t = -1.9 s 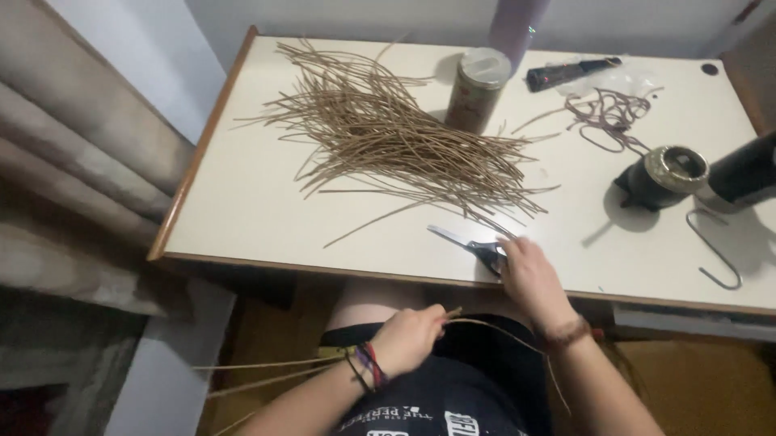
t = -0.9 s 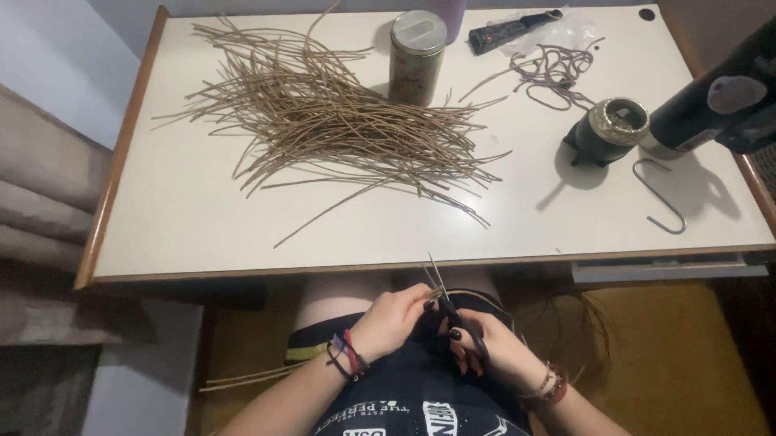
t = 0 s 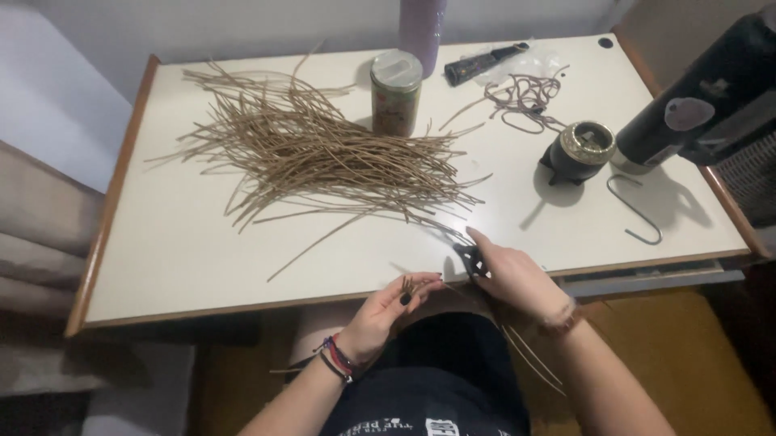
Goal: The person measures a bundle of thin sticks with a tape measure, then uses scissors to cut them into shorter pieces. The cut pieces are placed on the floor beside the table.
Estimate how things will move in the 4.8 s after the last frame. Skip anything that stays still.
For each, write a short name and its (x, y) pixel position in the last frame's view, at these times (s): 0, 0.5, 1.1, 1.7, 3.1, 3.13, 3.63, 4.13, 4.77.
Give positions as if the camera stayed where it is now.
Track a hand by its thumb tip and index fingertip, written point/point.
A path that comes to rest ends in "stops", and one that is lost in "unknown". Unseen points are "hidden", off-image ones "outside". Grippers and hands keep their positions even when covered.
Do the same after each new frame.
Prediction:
black-handled scissors: (467, 256) (425, 245) stops
small bundle of thin sticks: (376, 317) (399, 275) (404, 184) hidden hidden hidden hidden hidden hidden
long tangled brown cord: (515, 339) (460, 304) (623, 353) (638, 388) outside outside (614, 400) (626, 410) (647, 384)
left hand: (412, 293)/(436, 276) (404, 270)/(424, 285) (428, 199)/(443, 180) (583, 374)/(571, 356) (540, 428)/(534, 423) outside/(533, 434) (578, 395)/(582, 388) (604, 398)/(607, 398) (674, 429)/(695, 434)
right hand: (478, 276)/(468, 230) (465, 308)/(462, 321) (752, 388)/(719, 393) outside outside outside outside outside outside

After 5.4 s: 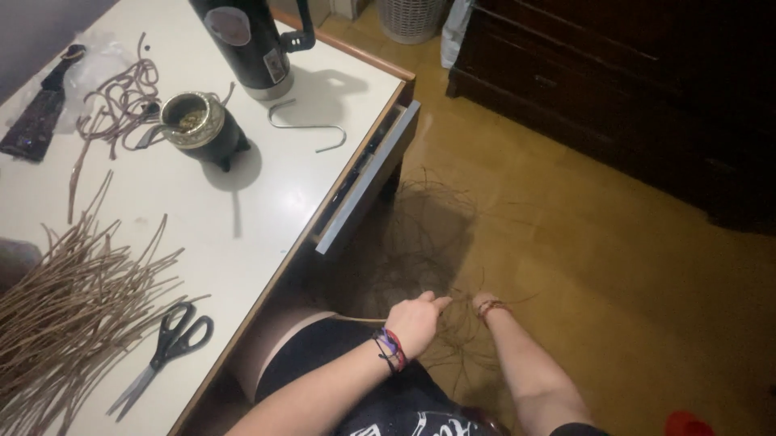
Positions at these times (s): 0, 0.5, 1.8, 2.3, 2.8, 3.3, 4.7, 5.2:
long tangled brown cord: (446, 303) (453, 300) (457, 301) (444, 285) (488, 338) (451, 308) (415, 281) (417, 263)
left hand: (430, 317)/(452, 301) (423, 316)/(443, 301) (438, 324)/(430, 309) (441, 324)/(440, 340) (454, 347)/(448, 352) (428, 323)/(435, 308) (388, 292)/(408, 282) (389, 266)/(398, 260)
right hand: (483, 305)/(482, 303) (494, 256)/(502, 253) (480, 279)/(478, 282) (450, 310)/(441, 301) (521, 333)/(522, 344) (478, 296)/(476, 302) (487, 239)/(468, 235) (445, 263)/(434, 265)

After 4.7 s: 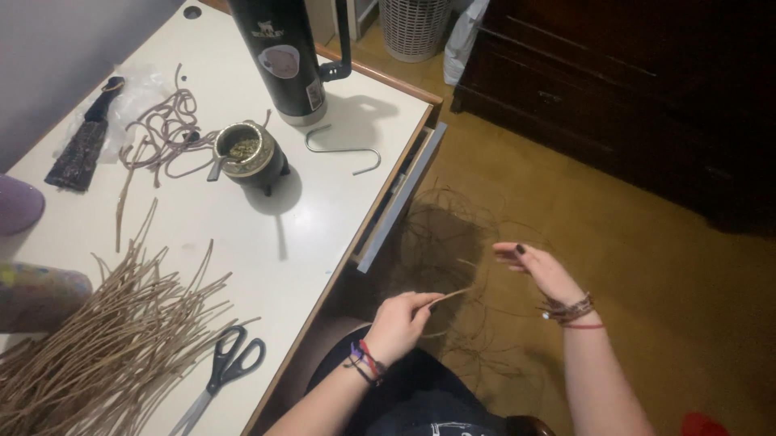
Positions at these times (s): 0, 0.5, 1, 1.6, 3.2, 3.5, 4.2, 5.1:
yellow tape measure: hidden hidden hidden outside (330, 332) (334, 377) (627, 267) (631, 196)
long tangled brown cord: (451, 296) (457, 279) (379, 311) (346, 314) (332, 254) (376, 287) (638, 182) (603, 152)
left hand: (426, 307)/(444, 297) (431, 282)/(439, 276) (344, 310)/(351, 296) outside unknown
right hand: (514, 253)/(494, 249) (483, 278)/(472, 280) (414, 311)/(405, 320) (376, 322)/(372, 330) (355, 282)/(352, 296) (396, 330)/(385, 337) (672, 224)/(656, 229) (651, 171)/(639, 180)

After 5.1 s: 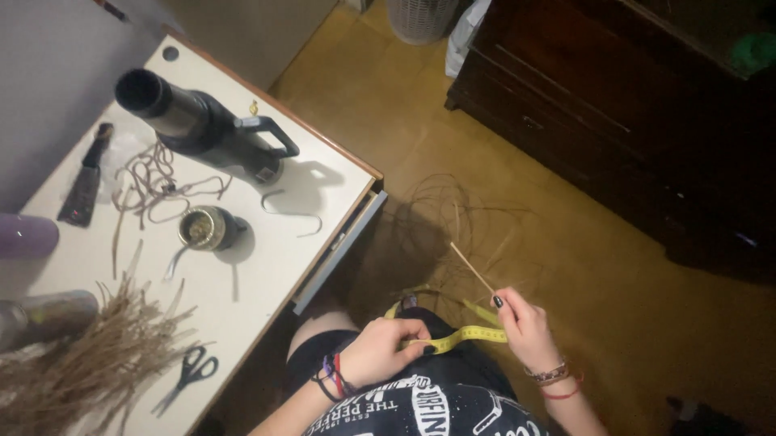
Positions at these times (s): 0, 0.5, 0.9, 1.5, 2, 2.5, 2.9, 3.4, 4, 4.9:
yellow tape measure: (464, 334) (497, 327) (504, 335) (463, 312) (398, 323) (334, 400) (316, 433) outside outside outside
long tangled brown cord: (478, 274) (506, 271) (506, 275) (487, 266) (441, 296) (346, 390) (352, 421) outside outside outside
left hand: (426, 343)/(423, 349) (468, 342)/(467, 343) (469, 342)/(467, 344) (444, 307)/(443, 312) (337, 315)/(338, 316) (280, 415)/(285, 412) outside outside outside outside
right hand: (503, 303)/(495, 305) (531, 307)/(523, 311) (534, 310)/(525, 314) (510, 291)/(495, 295) (464, 325)/(466, 343) (368, 408)/(378, 411) outside outside outside outside

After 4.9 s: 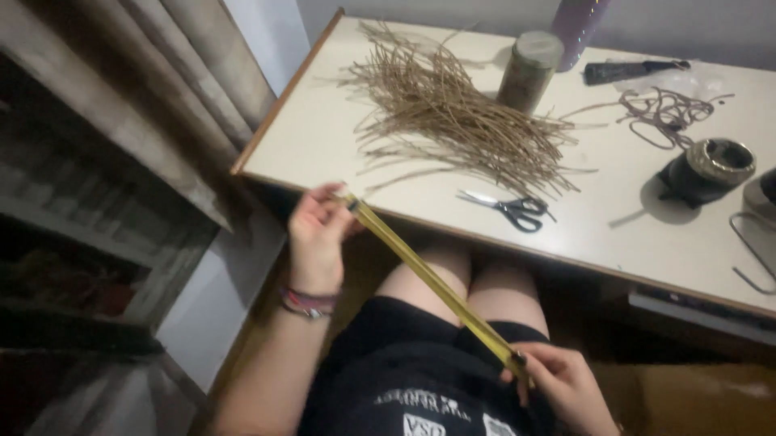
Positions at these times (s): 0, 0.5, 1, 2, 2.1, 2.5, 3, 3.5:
yellow tape measure: (433, 285) (396, 280) (371, 278) (374, 279) (366, 273) (433, 306) (468, 324) (468, 324)
long tangled brown cord: (435, 281) (399, 276) (373, 275) (376, 276) (369, 269) (436, 298) (459, 290) (438, 280)
left hand: (353, 209)/(340, 185) (277, 192)/(258, 178) (235, 192)/(220, 187) (251, 206)/(238, 200) (249, 208)/(236, 201) (406, 263)/(408, 259) (416, 288)/(414, 292) (400, 277)/(403, 281)
right hand: (519, 354)/(503, 353) (505, 350)/(490, 354) (491, 343)/(476, 348) (492, 341)/(475, 340) (490, 333)/(476, 332) (448, 303)/(442, 309) (480, 261)/(471, 244) (532, 230)/(524, 212)

